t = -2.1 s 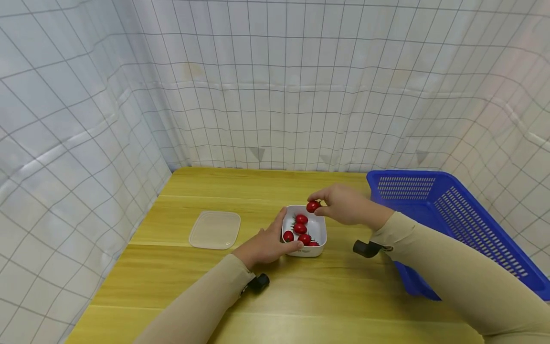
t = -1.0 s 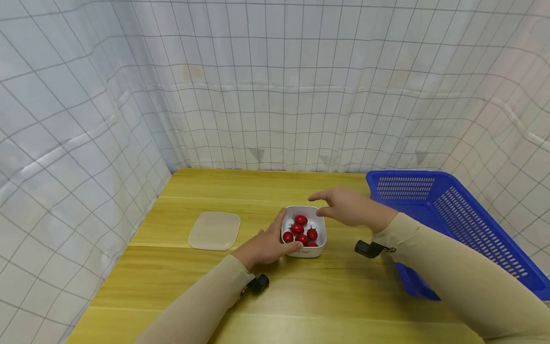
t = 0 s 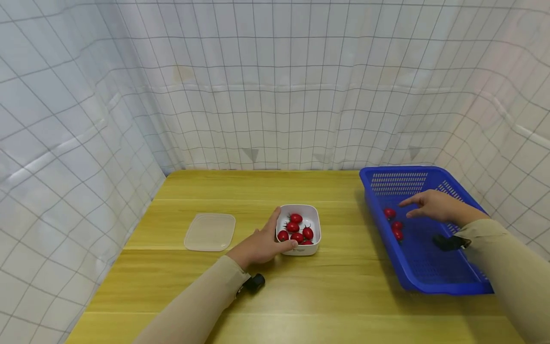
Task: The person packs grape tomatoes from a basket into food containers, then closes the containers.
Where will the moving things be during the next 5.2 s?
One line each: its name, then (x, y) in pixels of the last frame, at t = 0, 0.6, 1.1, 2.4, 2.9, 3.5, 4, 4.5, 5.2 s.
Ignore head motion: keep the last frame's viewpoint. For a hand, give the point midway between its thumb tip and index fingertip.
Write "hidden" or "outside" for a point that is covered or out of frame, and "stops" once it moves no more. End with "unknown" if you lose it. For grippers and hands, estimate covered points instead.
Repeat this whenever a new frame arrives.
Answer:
red grape tomato: (389, 212) (389, 212) (389, 212) (393, 212) (392, 211) (392, 212) (392, 212) (393, 212) (396, 201)
right hand: (392, 211) (384, 212) (380, 214) (383, 213) (383, 214) (383, 214) (383, 214) (383, 214) (386, 203)

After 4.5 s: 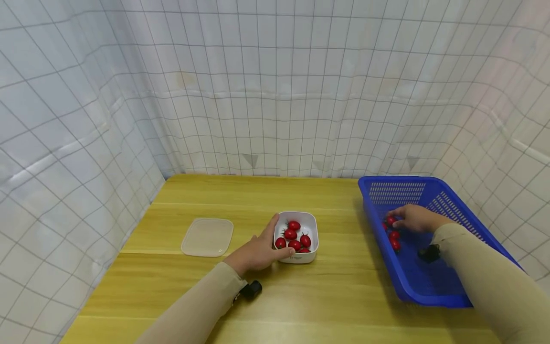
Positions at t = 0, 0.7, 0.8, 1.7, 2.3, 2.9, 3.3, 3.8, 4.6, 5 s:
red grape tomato: (391, 221) (395, 210) (395, 205) (325, 198) (304, 215) (300, 220) (298, 235) stops
right hand: (381, 222) (384, 211) (383, 205) (314, 200) (293, 219) (289, 221) (303, 209) (376, 213) (388, 232) (385, 232)

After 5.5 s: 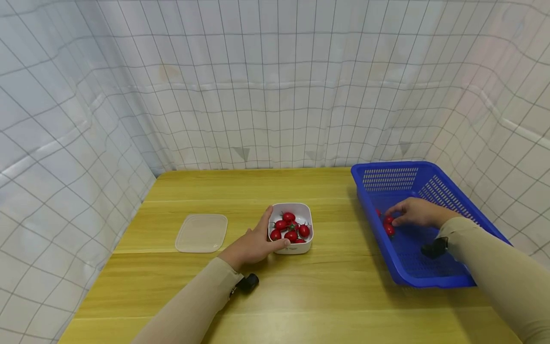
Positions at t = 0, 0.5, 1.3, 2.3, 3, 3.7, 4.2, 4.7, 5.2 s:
red grape tomato: (389, 221) (391, 219) (391, 220) (391, 220) (399, 205) (337, 189) (305, 204) (296, 212) (292, 237)
right hand: (380, 221) (382, 222) (383, 222) (383, 223) (387, 208) (325, 192) (294, 208) (286, 215) (284, 215)

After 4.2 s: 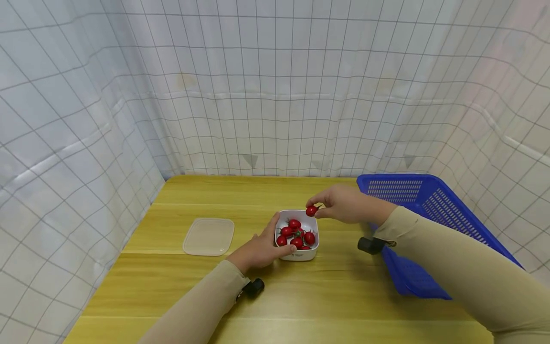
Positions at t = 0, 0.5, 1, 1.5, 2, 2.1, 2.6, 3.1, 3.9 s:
red grape tomato: (311, 210) (303, 218) (298, 243) stops
right hand: (301, 214) (293, 220) (292, 220) (319, 208) (379, 212) (383, 217) (381, 235) (380, 238) (387, 240)

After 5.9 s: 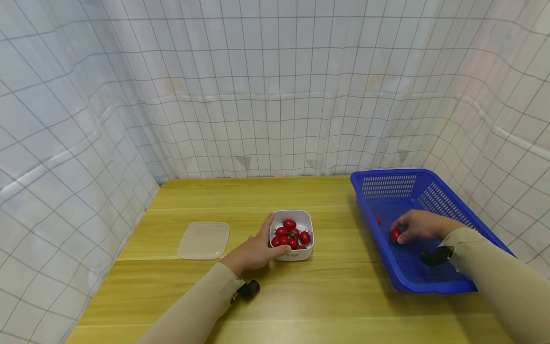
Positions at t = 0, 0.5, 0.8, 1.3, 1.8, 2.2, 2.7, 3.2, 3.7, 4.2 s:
red grape tomato: (395, 235) (401, 216) (392, 194) (340, 193) (312, 205) (307, 208) (302, 214) (304, 238) stops
right hand: (385, 238) (387, 221) (377, 200) (328, 198) (300, 209) (294, 212) (290, 215) (300, 206) (353, 198) (372, 231)

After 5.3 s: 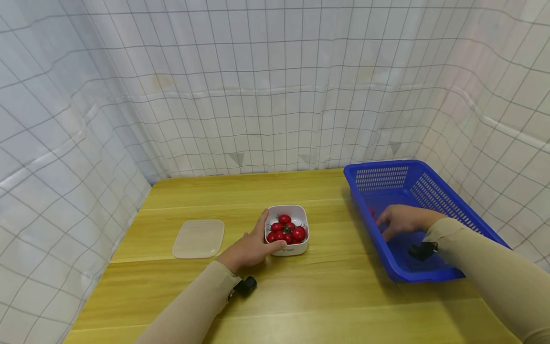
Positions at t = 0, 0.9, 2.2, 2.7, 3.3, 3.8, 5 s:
red grape tomato: hidden (383, 228) (384, 225) (385, 222) (382, 196) (336, 188) (291, 204)
right hand: (369, 238) (373, 230) (374, 227) (375, 224) (370, 200) (326, 191) (282, 208)

